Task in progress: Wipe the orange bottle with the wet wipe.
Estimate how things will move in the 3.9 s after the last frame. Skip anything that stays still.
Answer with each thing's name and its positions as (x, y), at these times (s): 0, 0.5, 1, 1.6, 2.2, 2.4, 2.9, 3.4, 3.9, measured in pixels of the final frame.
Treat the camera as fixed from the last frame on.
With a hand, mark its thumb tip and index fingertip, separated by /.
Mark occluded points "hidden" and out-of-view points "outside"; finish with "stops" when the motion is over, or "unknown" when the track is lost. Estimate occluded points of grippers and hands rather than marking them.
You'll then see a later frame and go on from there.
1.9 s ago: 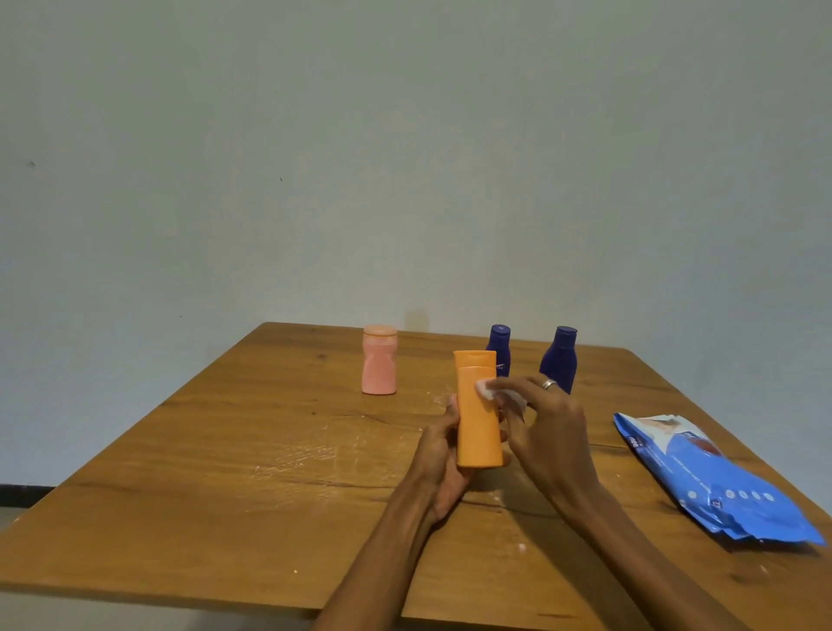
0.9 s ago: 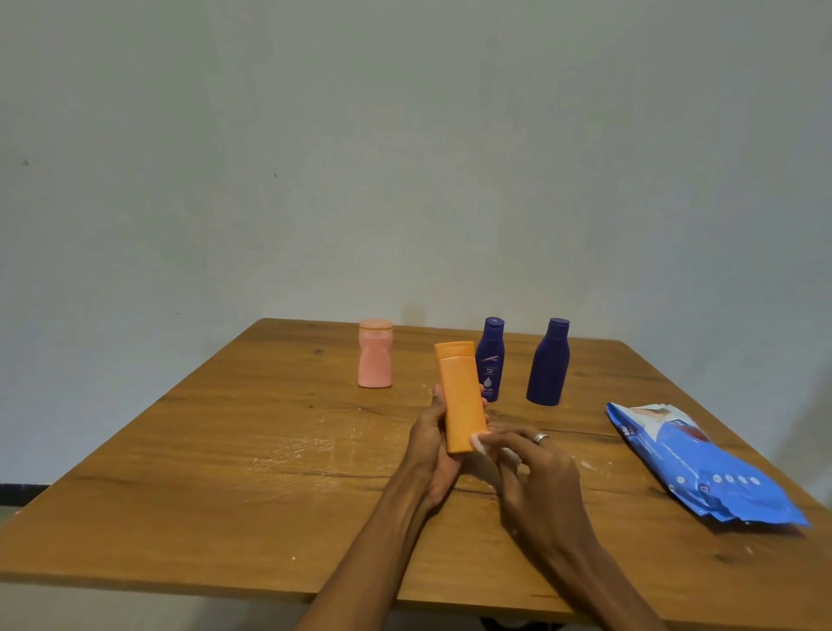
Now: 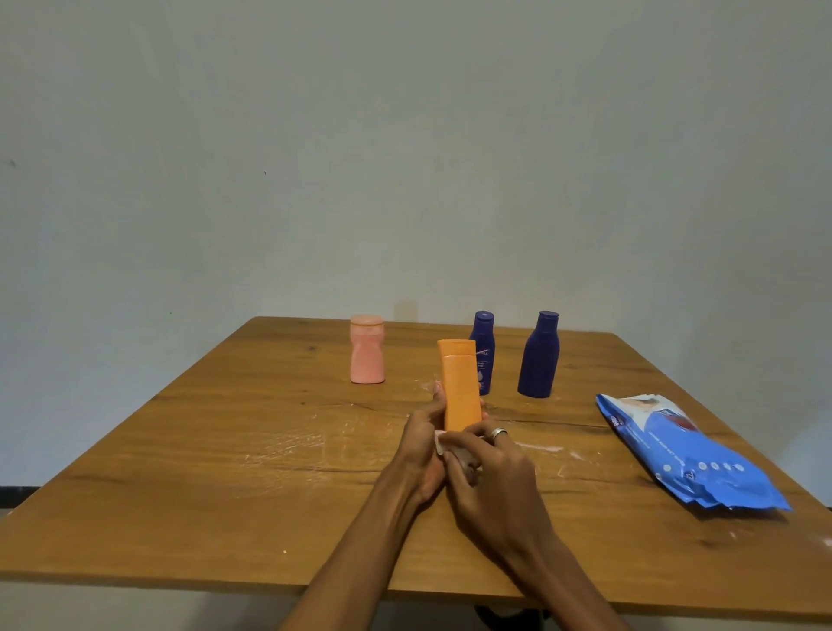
orange lotion bottle: (460, 390) (465, 396) (466, 397) (456, 394) (462, 396) (466, 400) (473, 400) (481, 405) (478, 407)
white wet wipe: (447, 445) (469, 425) (481, 407) (450, 383) (451, 376) (455, 351) (470, 342) (501, 346) (465, 352)
left hand: (440, 383)/(473, 399) (446, 389)/(472, 401) (445, 391)/(468, 399) (448, 393)/(472, 393) (451, 395)/(472, 393) (453, 393)/(473, 392) (455, 389)/(473, 393) (463, 386)/(481, 400) (460, 392)/(478, 399)
right hand: (447, 453)/(441, 429) (468, 433)/(464, 410) (481, 416)/(482, 393) (453, 398)/(453, 372) (454, 394)/(452, 369) (457, 359)/(456, 338) (469, 344)/(470, 331) (507, 339)/(501, 335) (475, 371)/(465, 346)

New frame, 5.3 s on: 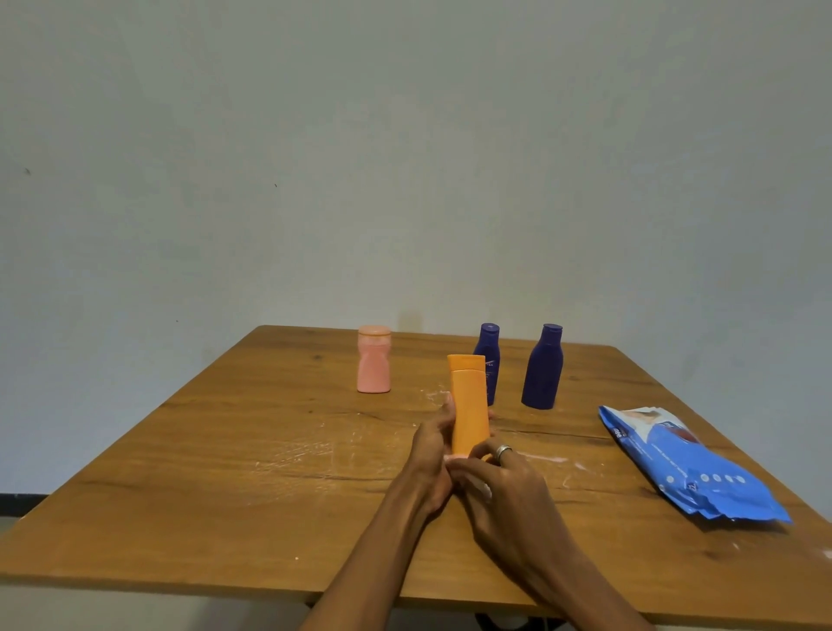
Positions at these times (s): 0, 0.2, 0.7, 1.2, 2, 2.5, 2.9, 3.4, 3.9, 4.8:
white wet wipe: (459, 466) (476, 467) (494, 449) (490, 398) (504, 366) (492, 454) (486, 459) (494, 418) (481, 397) (464, 373)
left hand: (450, 395)/(477, 408) (438, 393)/(465, 400) (442, 394)/(469, 402) (454, 399)/(472, 403) (470, 399)/(484, 402) (465, 396)/(479, 403) (484, 405)/(453, 389) (457, 401)/(471, 387) (460, 401)/(467, 387) (468, 406)/(482, 390)
right hand: (456, 487)/(442, 461) (472, 477)/(465, 461) (487, 448)/(488, 434) (490, 409)/(492, 393) (503, 370)/(507, 356) (489, 460)/(485, 445) (481, 470)/(479, 449) (492, 430)/(491, 410) (491, 428)/(483, 393) (466, 391)/(468, 365)

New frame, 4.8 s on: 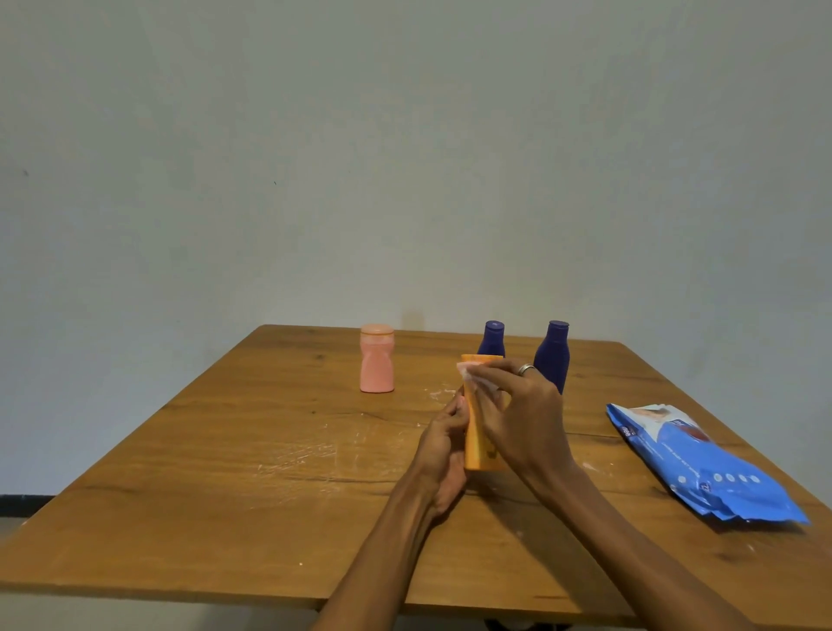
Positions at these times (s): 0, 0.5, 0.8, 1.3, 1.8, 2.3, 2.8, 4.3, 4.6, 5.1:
orange lotion bottle: (478, 412) (485, 412) (475, 424) (466, 408) (471, 414) (475, 410) (462, 409) (487, 422) (481, 425) (458, 417)
white wet wipe: (469, 372) (499, 357) (463, 372) (446, 440) (466, 362) (458, 469) (479, 462) (514, 351) (502, 347) (485, 388)
left hand: (474, 406)/(489, 390) (471, 401)/(483, 385) (474, 414)/(486, 386) (440, 391)/(457, 386) (460, 404)/(481, 397) (453, 396)/(470, 394) (440, 398)/(458, 387) (471, 404)/(490, 396) (468, 404)/(491, 404) (456, 377)/(489, 393)
right hand: (472, 391)/(473, 365) (499, 361)/(502, 345) (467, 389)/(460, 366) (450, 466)/(442, 437) (474, 381)/(473, 357) (464, 493)/(452, 464) (483, 470)/(476, 451) (513, 342)/(522, 336) (505, 354)/(515, 332) (482, 395)/(487, 372)

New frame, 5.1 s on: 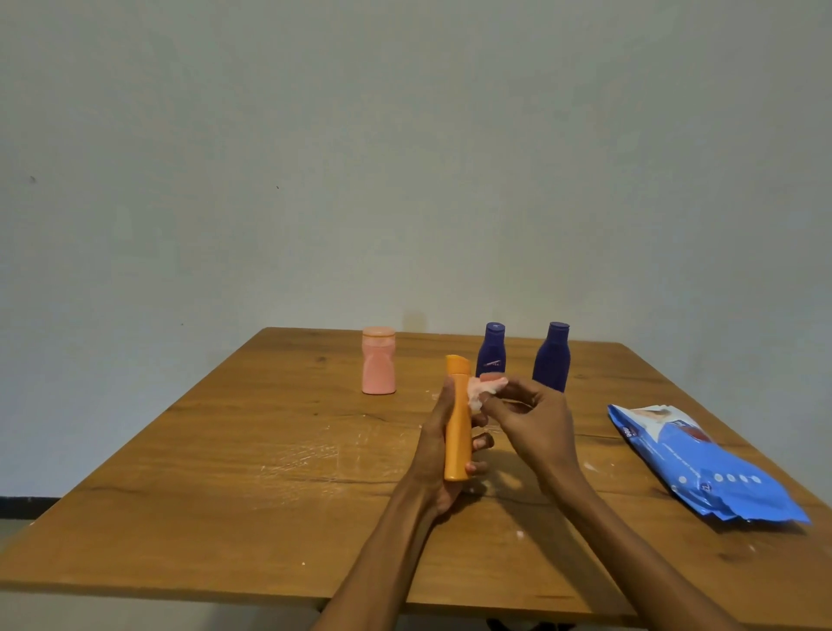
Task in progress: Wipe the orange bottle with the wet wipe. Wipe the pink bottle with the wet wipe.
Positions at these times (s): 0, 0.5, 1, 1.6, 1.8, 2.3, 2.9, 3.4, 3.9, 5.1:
orange lotion bottle: (458, 418) (471, 420) (475, 423) (476, 425) (472, 423) (464, 421) (464, 416) (443, 404) (439, 368) (442, 359)
white wet wipe: (484, 389) (471, 381) (493, 382) (498, 425) (498, 411) (489, 469) (465, 469) (505, 442) (500, 412) (505, 411)
left hand: (455, 378)/(489, 394) (461, 386)/(486, 390) (461, 391)/(487, 402) (456, 392)/(471, 401) (451, 393)/(469, 399) (444, 387)/(454, 403) (442, 394)/(455, 402) (442, 386)/(439, 377) (464, 363)/(437, 349) (470, 378)/(419, 358)
right hand: (481, 396)/(486, 373) (473, 394)/(476, 369) (495, 390)/(498, 365) (500, 437)/(495, 415) (491, 419)/(490, 396) (486, 476)/(479, 456) (461, 474)/(452, 462) (499, 444)/(496, 429) (495, 410)/(496, 399) (498, 413)/(499, 398)

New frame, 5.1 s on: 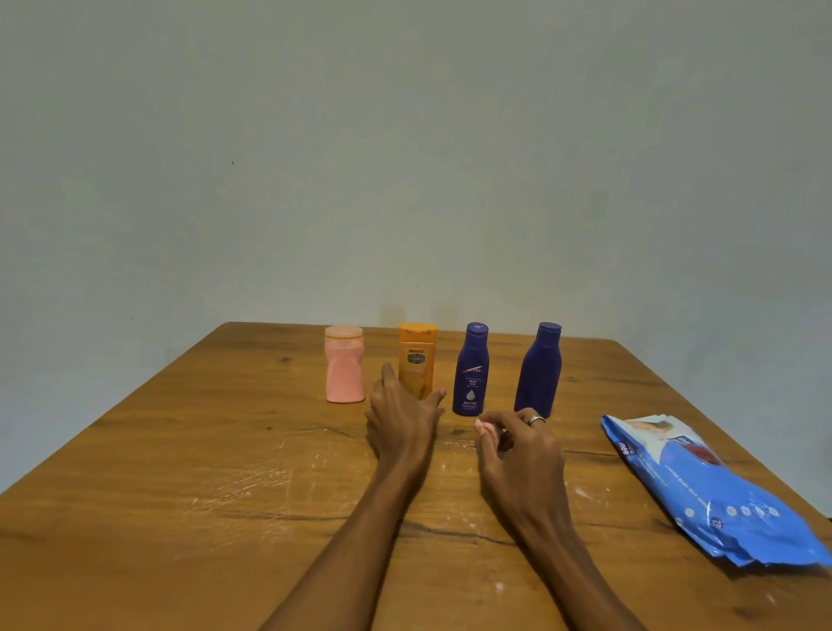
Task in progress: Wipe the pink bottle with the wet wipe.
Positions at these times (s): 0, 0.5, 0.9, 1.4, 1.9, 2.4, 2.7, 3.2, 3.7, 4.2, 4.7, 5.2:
pink bottle: (345, 364) (345, 364) (344, 366) (346, 372) (384, 393) (440, 423) (448, 430) (471, 450) (476, 449) (466, 439) (473, 451) (457, 432)
white wet wipe: (486, 428) (487, 432) (485, 432) (483, 430) (484, 433) (483, 443) (479, 448) (493, 408) (505, 409) (452, 422) (470, 416) (448, 473)
left hand: (448, 387)/(391, 363) (355, 373)/(314, 370) (381, 367)/(316, 361) (374, 376)/(327, 369) (417, 399)/(364, 384) (421, 421)/(439, 419) (426, 409)/(452, 415) (460, 431)/(480, 422) (460, 429)/(474, 418) (458, 432)/(477, 419) (466, 436)/(482, 415) (433, 420)/(457, 424)
right hand: (479, 430)/(480, 413) (479, 433)/(480, 418) (478, 432)/(479, 419) (476, 431)/(478, 416) (477, 431)/(479, 418) (479, 452)/(484, 421) (472, 457)/(479, 423) (479, 442)/(493, 407) (505, 427)/(521, 395) (450, 466)/(458, 420) (474, 444)/(483, 400) (443, 479)/(444, 452)

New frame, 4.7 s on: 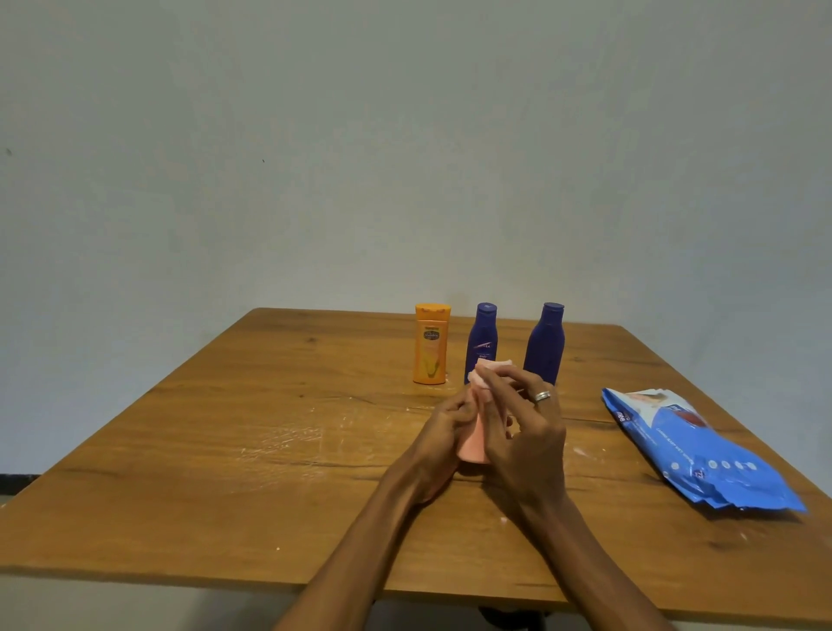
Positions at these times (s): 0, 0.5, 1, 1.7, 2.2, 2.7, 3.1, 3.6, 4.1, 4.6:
pink bottle: (482, 411) (468, 396) (466, 397) (450, 387) (472, 402) (479, 404) (461, 402) (464, 404) (437, 395) (434, 391)
white wet wipe: (480, 377) (460, 425) (464, 401) (457, 433) (486, 385) (507, 388) (479, 398) (480, 392) (454, 417) (445, 420)
left hand: (476, 396)/(490, 381) (446, 384)/(468, 390) (446, 383)/(468, 387) (425, 374)/(449, 378) (456, 384)/(470, 382) (461, 386)/(479, 387) (446, 389)/(455, 386) (452, 384)/(459, 372) (430, 364)/(431, 365) (428, 370)/(439, 380)
right hand: (482, 402)/(491, 363) (455, 429)/(456, 407) (465, 417)/(466, 389) (447, 438)/(451, 420) (482, 401)/(494, 376) (506, 390)/(519, 366) (482, 413)/(489, 384) (486, 412)/(488, 384) (462, 442)/(448, 420) (446, 444)/(439, 418)

